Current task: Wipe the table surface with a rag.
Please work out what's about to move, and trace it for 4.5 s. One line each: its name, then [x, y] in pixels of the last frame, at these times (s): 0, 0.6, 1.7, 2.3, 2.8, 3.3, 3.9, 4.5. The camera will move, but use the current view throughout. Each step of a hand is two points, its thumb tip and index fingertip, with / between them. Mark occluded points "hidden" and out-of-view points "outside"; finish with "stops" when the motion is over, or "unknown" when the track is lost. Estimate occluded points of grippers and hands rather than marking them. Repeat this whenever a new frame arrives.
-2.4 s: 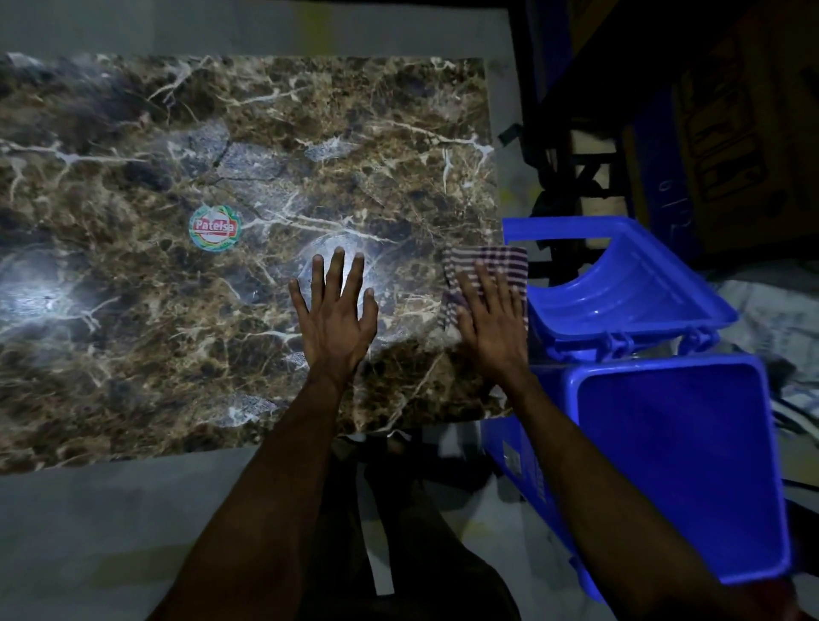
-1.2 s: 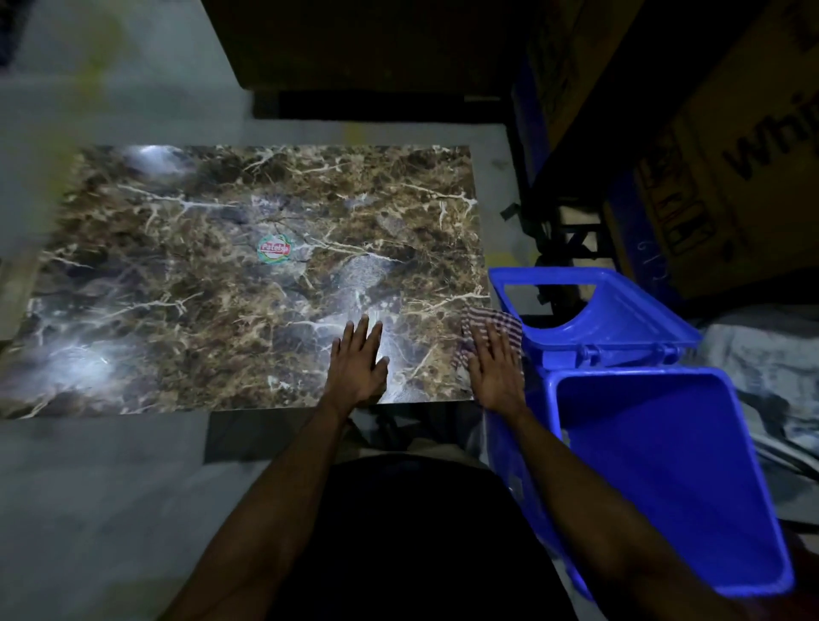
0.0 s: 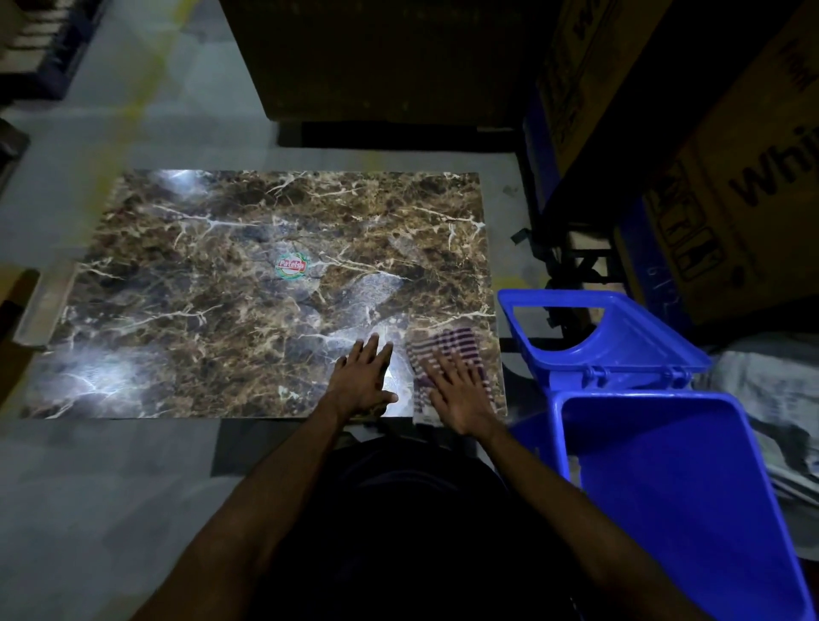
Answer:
purple and white checkered rag: [447, 362] [449, 367] [429, 369] [392, 371] [356, 373] [288, 379] [281, 387] [427, 394]
left hand: [399, 397]/[388, 342] [398, 400]/[388, 341] [351, 414]/[357, 354] [309, 410]/[317, 358] [262, 411]/[269, 365] [236, 418]/[242, 364] [233, 423]/[234, 365] [304, 406]/[319, 368]
right hand: [432, 391]/[427, 360] [441, 393]/[433, 363] [414, 391]/[411, 362] [370, 385]/[379, 356] [334, 389]/[345, 359] [272, 406]/[275, 375] [266, 415]/[267, 383] [406, 408]/[417, 379]

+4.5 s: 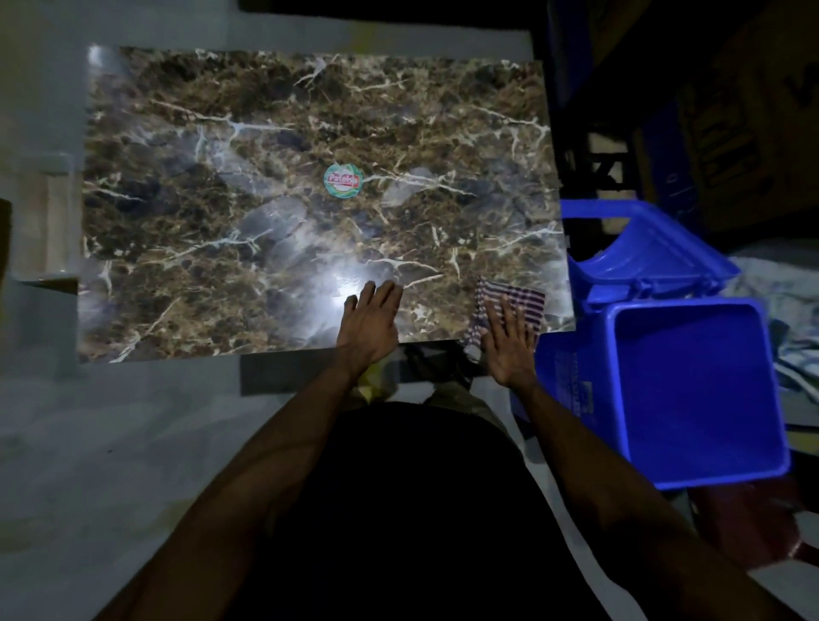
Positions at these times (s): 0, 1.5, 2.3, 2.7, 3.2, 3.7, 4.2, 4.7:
purple and white checkered rag: [507, 315] [534, 87] [535, 77] [554, 153] [557, 247] [560, 254] [562, 314] [498, 307]
left hand: [389, 334]/[396, 295] [512, 128]/[509, 102] [512, 131]/[507, 97] [514, 137]/[509, 114] [513, 212]/[507, 188] [514, 285]/[508, 259] [510, 328]/[502, 300] [454, 329]/[448, 303]
right hand: [487, 330]/[493, 301] [529, 97]/[539, 73] [531, 84]/[542, 62] [547, 166]/[555, 138] [553, 261]/[562, 233] [554, 267]/[564, 240] [563, 320]/[566, 295] [490, 335]/[478, 309]

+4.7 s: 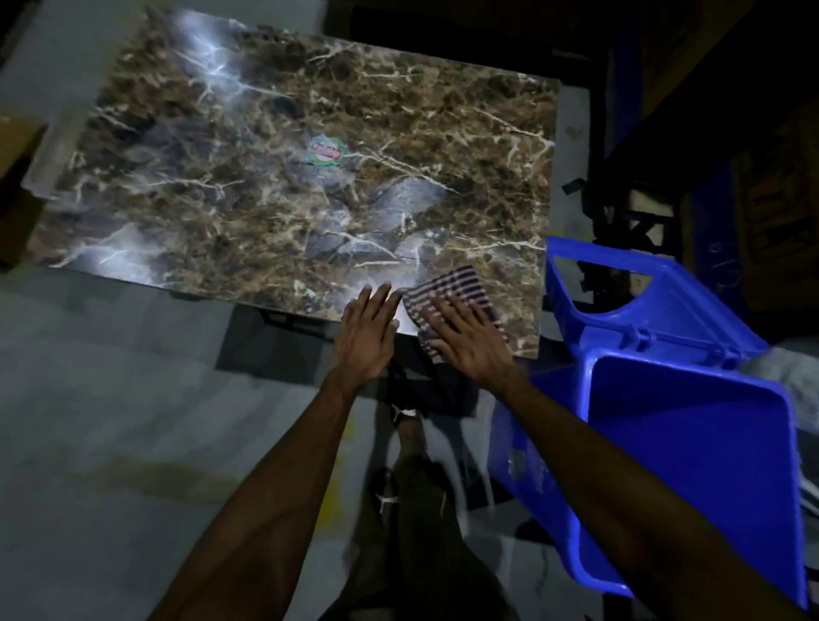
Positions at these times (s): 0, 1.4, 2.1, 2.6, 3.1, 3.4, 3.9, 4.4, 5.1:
purple and white checkered rag: [450, 309] [232, 268] [153, 249] [54, 234] [27, 222] outside outside outside outside
left hand: [393, 319]/[395, 291] [130, 304]/[128, 270] [62, 267]/[70, 239] [8, 250]/[22, 239] outside/[17, 234] outside outside outside outside
right hand: [434, 338]/[427, 306] [218, 298]/[219, 272] [147, 286]/[131, 257] [37, 265]/[35, 232] outside/[18, 211] [3, 183]/[53, 168] outside outside outside

